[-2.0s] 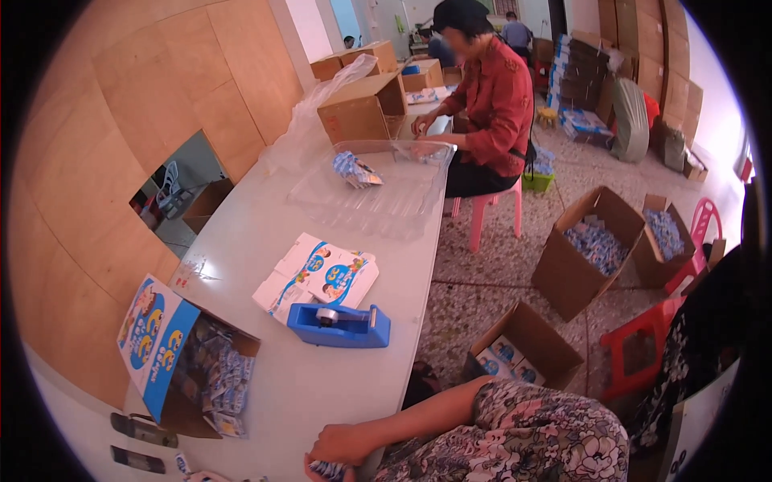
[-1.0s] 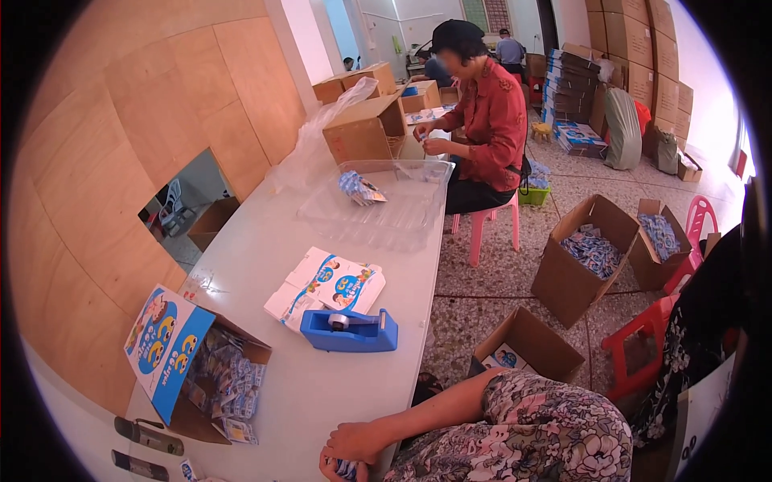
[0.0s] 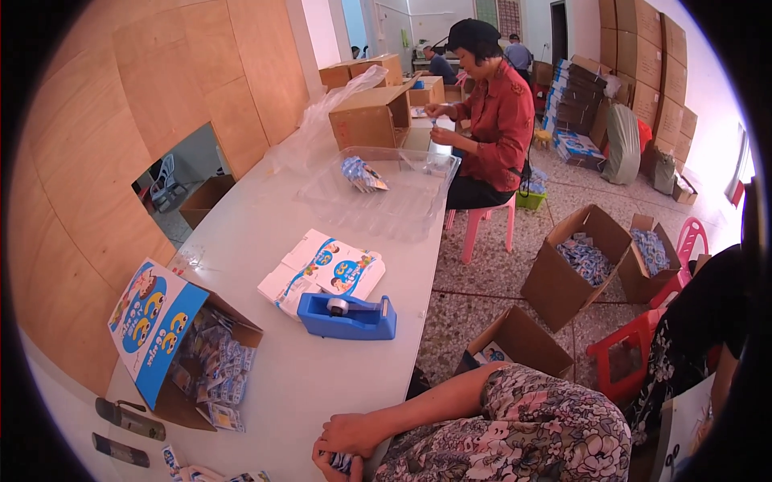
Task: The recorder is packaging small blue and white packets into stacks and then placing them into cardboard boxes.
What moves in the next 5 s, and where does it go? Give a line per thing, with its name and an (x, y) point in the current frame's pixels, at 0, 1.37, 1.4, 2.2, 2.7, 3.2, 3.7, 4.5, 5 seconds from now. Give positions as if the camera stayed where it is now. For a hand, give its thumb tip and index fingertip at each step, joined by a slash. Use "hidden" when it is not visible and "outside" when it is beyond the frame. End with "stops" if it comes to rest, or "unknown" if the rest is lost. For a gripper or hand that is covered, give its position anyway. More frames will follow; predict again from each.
stack of blue and white packets: (339, 460) (337, 467) (338, 468) (340, 465) (353, 449) (351, 447) (340, 412) (283, 447) (296, 442)
white and blue display box of packets: hidden outside outside outside outside outside (300, 446) stops
left hand: (355, 458)/(325, 445) (329, 457)/(311, 446) (336, 459)/(310, 447) outside outside outside (330, 458)/(288, 446) (345, 450)/(273, 466) (357, 455)/(305, 449)
right hand: (357, 453)/(326, 449) (355, 456)/(335, 450) (355, 457)/(335, 451) (356, 455)/(335, 450) (369, 446)/(340, 439) (362, 450)/(340, 440) (360, 423)/(341, 397) (301, 465)/(282, 426) (303, 433)/(288, 417)

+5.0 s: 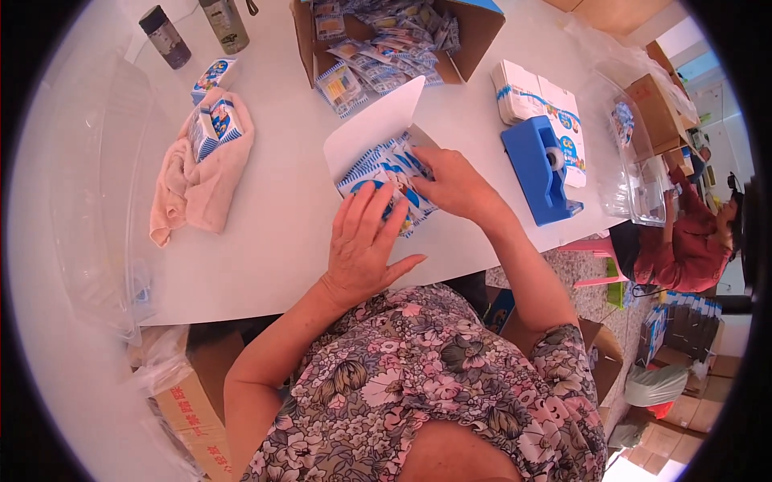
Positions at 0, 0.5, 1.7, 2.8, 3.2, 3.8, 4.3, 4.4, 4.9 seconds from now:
stack of blue and white packets: (388, 181) (391, 173) (396, 178) (375, 191) (372, 191) hidden hidden hidden hidden
white and blue display box of packets: (386, 187) (385, 179) (390, 182) (371, 193) (372, 193) (378, 214) (377, 203) (380, 192) (383, 176)
left hand: (412, 255)/(401, 199) (417, 249)/(403, 189) (436, 219)/(419, 160) (412, 233)/(402, 160) (399, 248)/(413, 183) (387, 287)/(411, 258) (351, 228)/(372, 198) (355, 219)/(379, 193) (363, 216)/(376, 177)
right hand: (406, 182)/(406, 154) (433, 158)/(428, 146) (453, 137)/(449, 117) (400, 185)/(398, 146) (445, 132)/(407, 127) (361, 202)/(327, 179) (410, 226)/(386, 191) (416, 223)/(388, 188) (416, 215)/(396, 169)

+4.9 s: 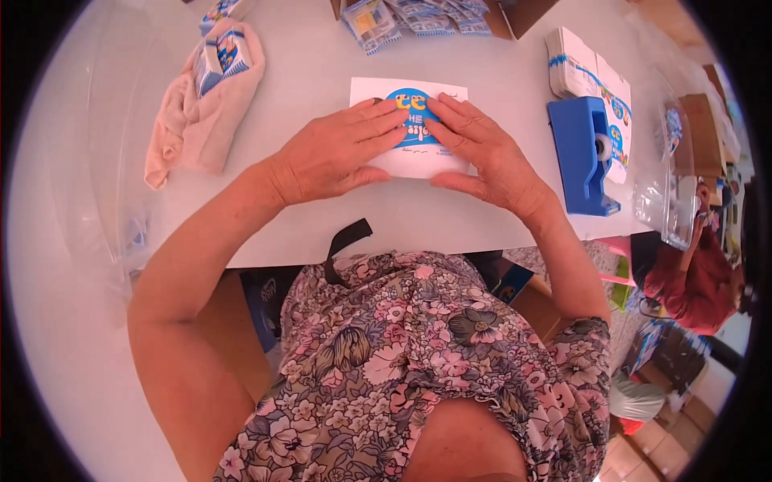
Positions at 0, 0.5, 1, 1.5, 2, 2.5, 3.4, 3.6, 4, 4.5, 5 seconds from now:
white and blue display box of packets: (409, 127) (401, 121) (399, 120) (404, 101) (436, 96) (557, 139) (568, 147) (567, 147) (556, 157) (548, 160) (516, 240)
strip of clear tape: hidden hidden hidden hidden hidden (597, 182) (592, 216) (539, 243) (528, 186) (522, 185) hidden
left hand: (379, 169)/(400, 128) (381, 165)/(393, 142) (380, 167)/(392, 142) (382, 162)/(394, 133) (399, 148)/(400, 111) (511, 164)/(518, 130) (526, 166)/(530, 130) (525, 158)/(531, 125) (508, 174)/(520, 143) (494, 177)/(517, 143) (464, 241)/(508, 211)
right hand: (440, 177)/(425, 122) (443, 172)/(431, 132) (443, 173)/(433, 132) (450, 149)/(437, 117) (449, 157)/(445, 125) (601, 188)/(593, 192) (581, 225)/(576, 232) (544, 233)/(539, 244) (531, 181)/(523, 195) (521, 196)/(540, 197) (468, 251)/(507, 186)

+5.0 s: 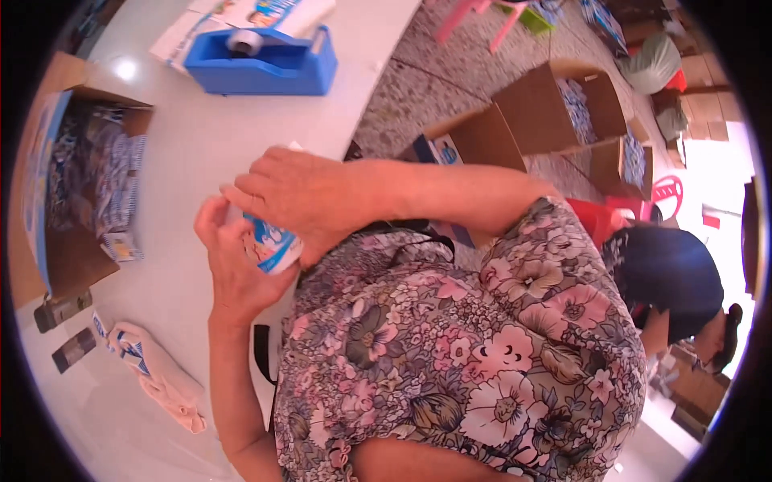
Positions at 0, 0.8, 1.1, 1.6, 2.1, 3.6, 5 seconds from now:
white and blue display box of packets: (273, 231) (477, 178) (472, 192) (469, 194) (474, 172) hidden hidden
white and blue folding display box: (247, 17) (247, 17) (247, 17) (247, 17) (247, 17) outside (195, 346)
left hand: (297, 249)/(261, 212) (352, 225)/(357, 198) (350, 232)/(356, 204) (349, 230)/(357, 202) (348, 209)/(343, 196) (284, 214)/(268, 199) (253, 344)/(190, 365)
right hand: (307, 251)/(247, 196) (464, 194)/(488, 162) (457, 207)/(476, 178) (467, 214)/(474, 203) (441, 116)/(444, 121) unknown

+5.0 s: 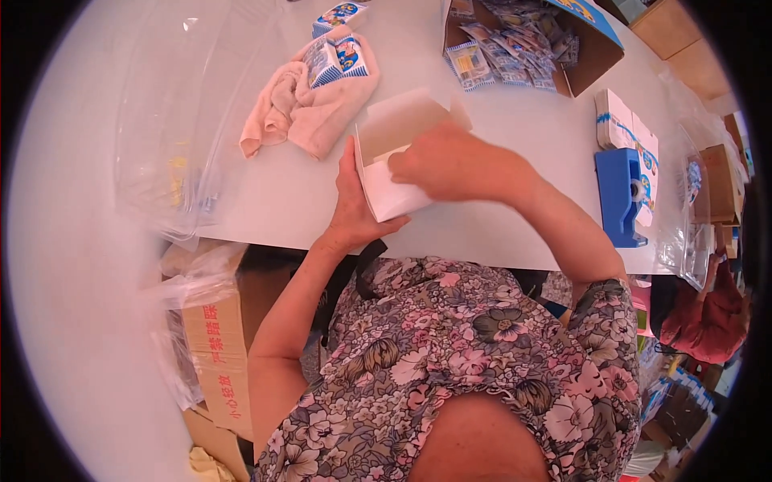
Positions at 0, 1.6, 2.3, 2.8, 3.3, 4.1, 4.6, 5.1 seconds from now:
white and blue folding display box: (404, 154) (430, 183) (368, 177) (360, 162) (368, 156) stops
blue-edged packet with pink contents: hidden hidden hidden hidden hidden hidden (492, 162) (515, 151)
blue and white cartoon packet: hidden hidden hidden hidden hidden hidden (498, 192) (501, 170)
left hand: (403, 218)/(350, 139) (406, 179)/(404, 144) (372, 222)/(380, 224) (378, 241)/(386, 224) (464, 256)/(481, 228) (469, 242)/(481, 217) (469, 234)/(478, 216) (469, 192)/(470, 172)
right hand: (402, 177)/(411, 177) (436, 165)/(433, 142) (466, 208)/(450, 148) (489, 60)/(498, 42) (417, 136)/(434, 118) (515, 70)/(509, 46) (506, 221)/(511, 186) (506, 179)/(508, 160)

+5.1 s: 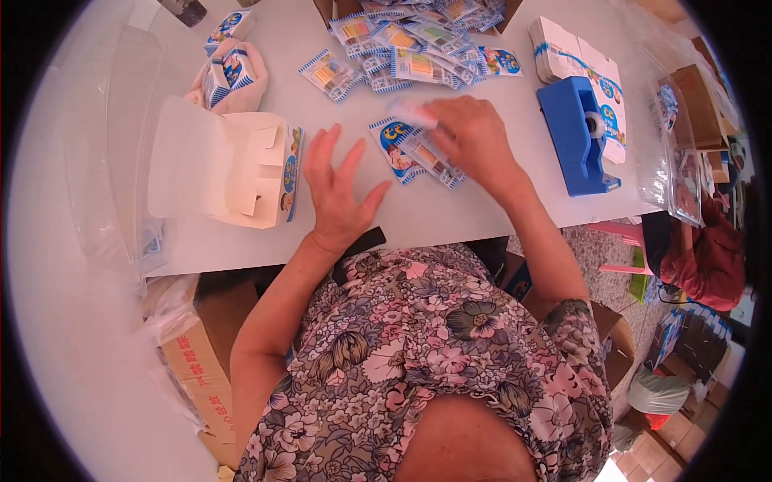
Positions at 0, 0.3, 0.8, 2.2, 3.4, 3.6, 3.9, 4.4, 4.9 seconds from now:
bunch of blue and white packets: (434, 160) (417, 195) (406, 188) (408, 220) (397, 202) (401, 199) (406, 205) (412, 199) (410, 197)
blue-edged packet with pink contents: (413, 114) (458, 141) (458, 141) hidden hidden hidden hidden hidden hidden
left hand: (378, 173)/(368, 152) (395, 205)/(401, 186) (397, 201)/(396, 179) (378, 228)/(397, 210) (382, 215)/(377, 194) (391, 213)/(388, 184) (401, 207)/(402, 179) (403, 211)/(399, 177) (408, 211)/(394, 168)
right hand: (424, 146)/(422, 123) (428, 206)/(418, 182) (435, 200)/(441, 190) (406, 152)/(384, 120) (407, 138)/(405, 123) (435, 82)/(426, 66) (419, 165)/(412, 162) (454, 96)/(454, 90) (441, 128)/(438, 121)

